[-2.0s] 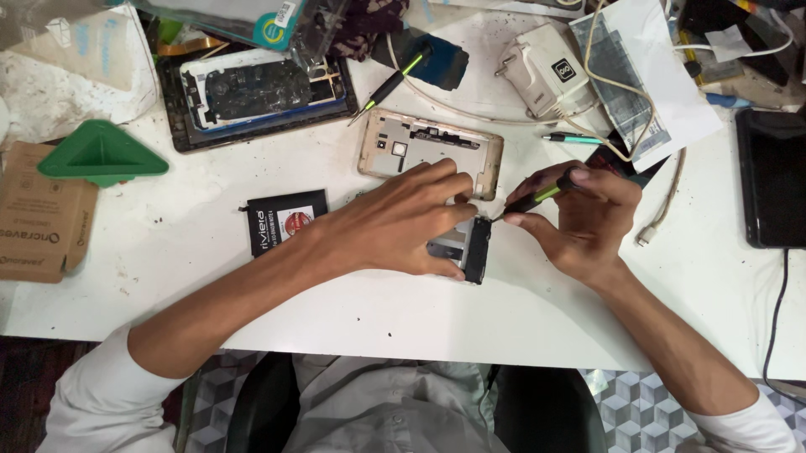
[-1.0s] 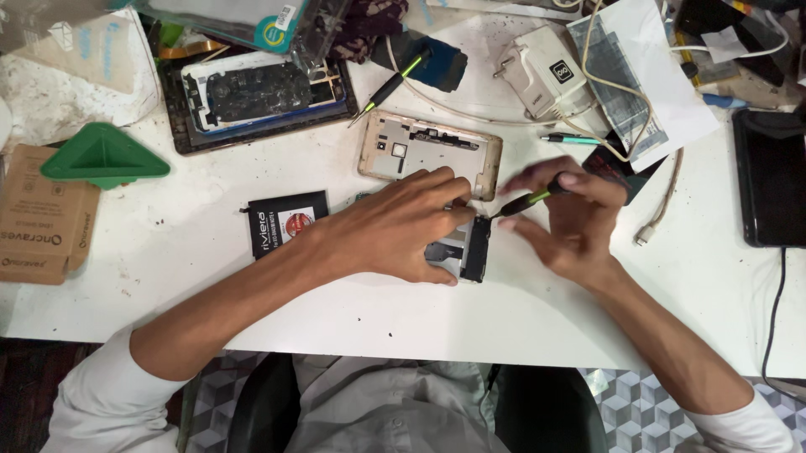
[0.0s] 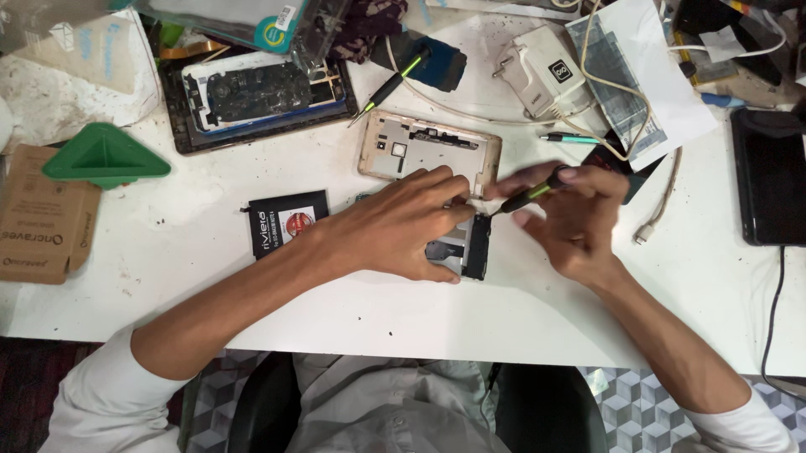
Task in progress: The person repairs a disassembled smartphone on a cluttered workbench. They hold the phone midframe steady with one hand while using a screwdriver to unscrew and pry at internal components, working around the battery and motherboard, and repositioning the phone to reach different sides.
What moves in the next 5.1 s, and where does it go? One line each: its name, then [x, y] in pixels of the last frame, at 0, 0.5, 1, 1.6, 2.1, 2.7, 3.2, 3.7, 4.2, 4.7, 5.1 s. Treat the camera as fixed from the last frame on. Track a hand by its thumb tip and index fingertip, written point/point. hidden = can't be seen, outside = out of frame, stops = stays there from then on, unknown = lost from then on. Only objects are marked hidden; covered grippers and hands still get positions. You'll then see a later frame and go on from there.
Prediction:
black and green precision screwdriver: [530, 195] [529, 196] [528, 197] [525, 197] [540, 189] [533, 184] [539, 175] [539, 173] [530, 196] [535, 192] [544, 190]
right hand: [512, 216]/[557, 180] [502, 217]/[557, 174] [510, 213]/[552, 177] [505, 216]/[545, 175] [519, 208]/[580, 171] [514, 202]/[567, 161] [519, 192]/[576, 141] [519, 190]/[574, 141] [508, 215]/[564, 179] [513, 209]/[569, 173] [524, 206]/[580, 181]

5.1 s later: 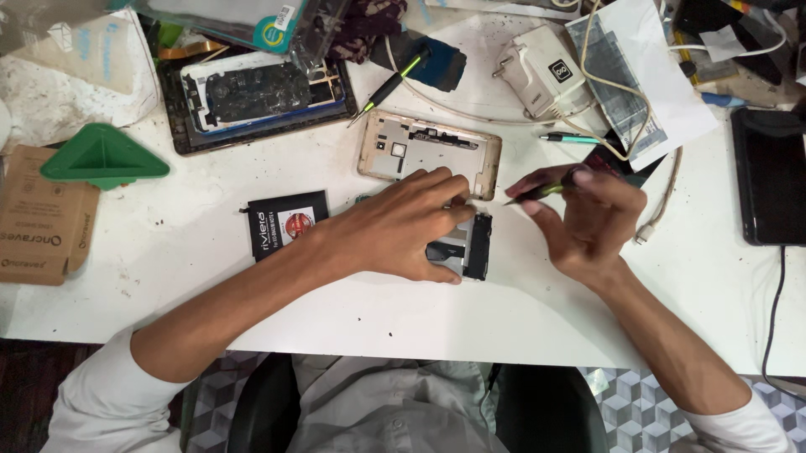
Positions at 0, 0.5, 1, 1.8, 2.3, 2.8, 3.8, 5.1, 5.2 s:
black and green precision screwdriver: [544, 190] [515, 220] [512, 215] [518, 209] [509, 207] [512, 207] [570, 188] [529, 240] [528, 240]
right hand: [523, 206]/[580, 181] [507, 229]/[497, 210] [504, 223]/[497, 204] [494, 222]/[502, 206] [492, 218]/[500, 202] [489, 217]/[498, 202] [586, 170]/[548, 185] [514, 266]/[546, 202] [512, 269]/[546, 208]

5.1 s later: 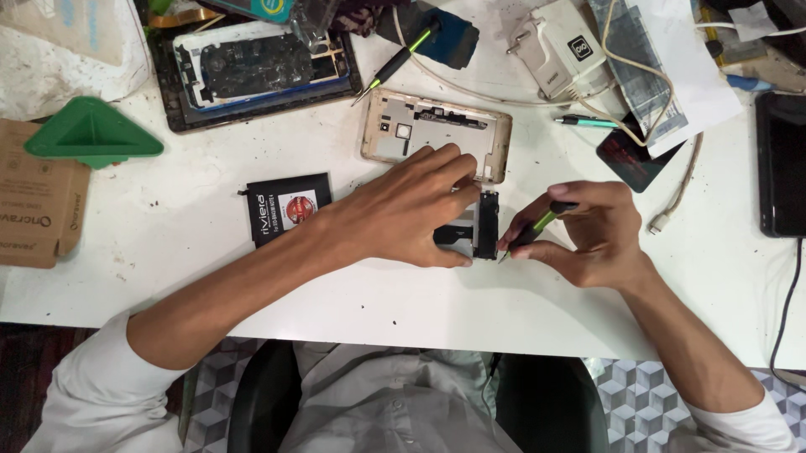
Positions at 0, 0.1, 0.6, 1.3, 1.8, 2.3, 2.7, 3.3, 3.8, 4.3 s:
black and green precision screwdriver: [536, 228] [535, 228] [533, 233] [535, 234] [546, 229] [584, 201] [571, 226] [571, 231] [565, 236] [568, 238]
right hand: [519, 254]/[556, 189] [517, 256]/[556, 195] [518, 259]/[547, 192] [518, 258]/[546, 197] [525, 251]/[560, 194] [554, 206]/[621, 181] [564, 227]/[610, 240] [561, 232]/[613, 248] [545, 241]/[548, 226] [548, 244]/[544, 225]

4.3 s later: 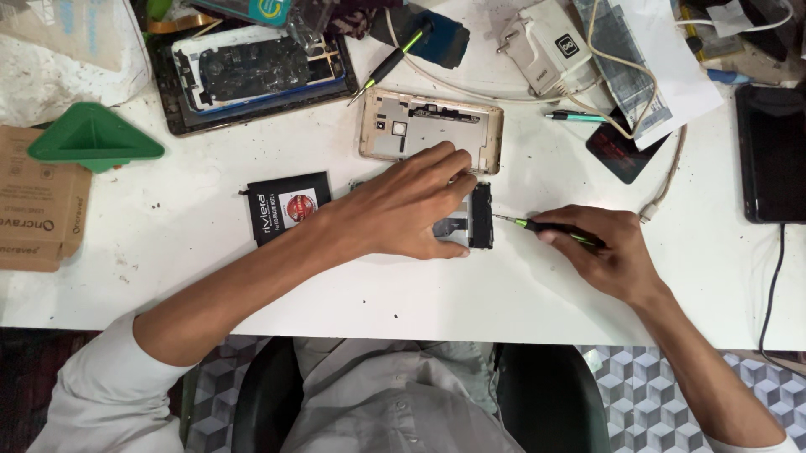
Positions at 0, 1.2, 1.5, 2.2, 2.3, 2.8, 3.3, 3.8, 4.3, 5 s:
black and green precision screwdriver: [562, 232] [546, 250] [541, 255] [553, 246] [553, 245] [553, 246] [549, 244] [548, 244] [548, 247] [559, 240]
left hand: [458, 252]/[462, 180] [452, 256]/[459, 182] [451, 255]/[457, 182] [455, 253]/[459, 184] [453, 254]/[458, 183] [459, 269]/[463, 182] [470, 250]/[464, 201] [466, 236]/[457, 207] [463, 231]/[458, 208] [461, 226]/[456, 203]
right hand: [542, 239]/[538, 220] [551, 253]/[528, 235] [539, 250]/[520, 240] [540, 251]/[539, 232] [540, 249]/[538, 231] [538, 253]/[532, 233] [535, 252]/[529, 233] [536, 253]/[530, 232] [533, 252]/[528, 231] [550, 237]/[551, 225]

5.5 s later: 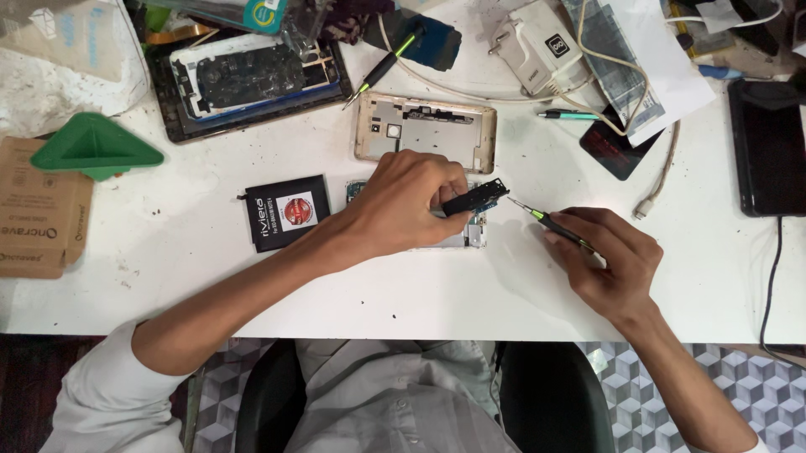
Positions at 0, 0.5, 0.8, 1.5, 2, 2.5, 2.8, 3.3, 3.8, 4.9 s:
black and green precision screwdriver: [563, 232] [580, 221] [578, 220] [577, 221] [577, 221] [603, 217] [555, 204] [532, 197] [530, 193] [523, 201]
black plastic speaker module: [475, 198] [477, 186] [446, 140] [444, 127] [449, 121] [461, 111] [463, 112] [462, 109] [460, 108] [442, 110]
left hand: [462, 219]/[456, 195] [464, 206]/[461, 177] [433, 155]/[442, 133] [410, 138]/[441, 129] [424, 149]/[444, 142] [425, 124]/[452, 107] [432, 125]/[452, 107] [435, 121]/[451, 104] [434, 118]/[448, 100] [420, 113]/[432, 97]
right hand: [552, 231]/[557, 218] [563, 221]/[574, 201] [562, 220]/[572, 201] [561, 221]/[571, 201] [560, 222]/[569, 203] [580, 210]/[593, 205] [528, 204]/[522, 190] [523, 200]/[492, 183] [523, 195]/[502, 180] [499, 210]/[493, 193]

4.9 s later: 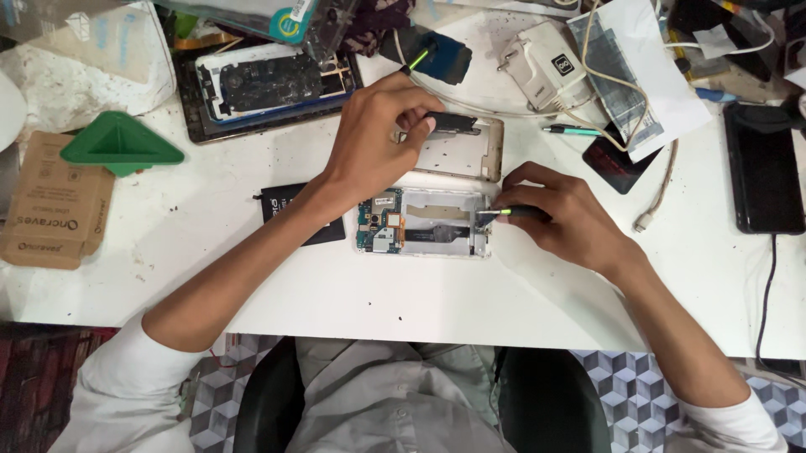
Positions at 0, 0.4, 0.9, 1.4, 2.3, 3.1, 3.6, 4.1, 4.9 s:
black and green precision screwdriver: [525, 213] [544, 199] [545, 200] [541, 201] [545, 189] [518, 208] [550, 190] stops
black plastic speaker module: [450, 122] [438, 107] [387, 102] [392, 117] [391, 143] stops
small blue circuit board: [486, 218] [496, 207] [499, 205] [498, 205] [501, 216] [483, 235] [484, 241] [484, 244] [492, 240]
left hand: [427, 124]/[440, 110] [418, 108]/[428, 96] [407, 105]/[407, 100] [401, 114]/[398, 112] [446, 243]/[459, 221] [473, 249]/[483, 224] [471, 263]/[474, 238] [474, 271]/[475, 241] [494, 265]/[487, 223]
right hand: [502, 220]/[496, 204] [512, 205]/[519, 196] [514, 209]/[519, 198] [511, 210]/[517, 199] [518, 209]/[521, 209] [492, 222]/[495, 208] [522, 198]/[525, 191] stops

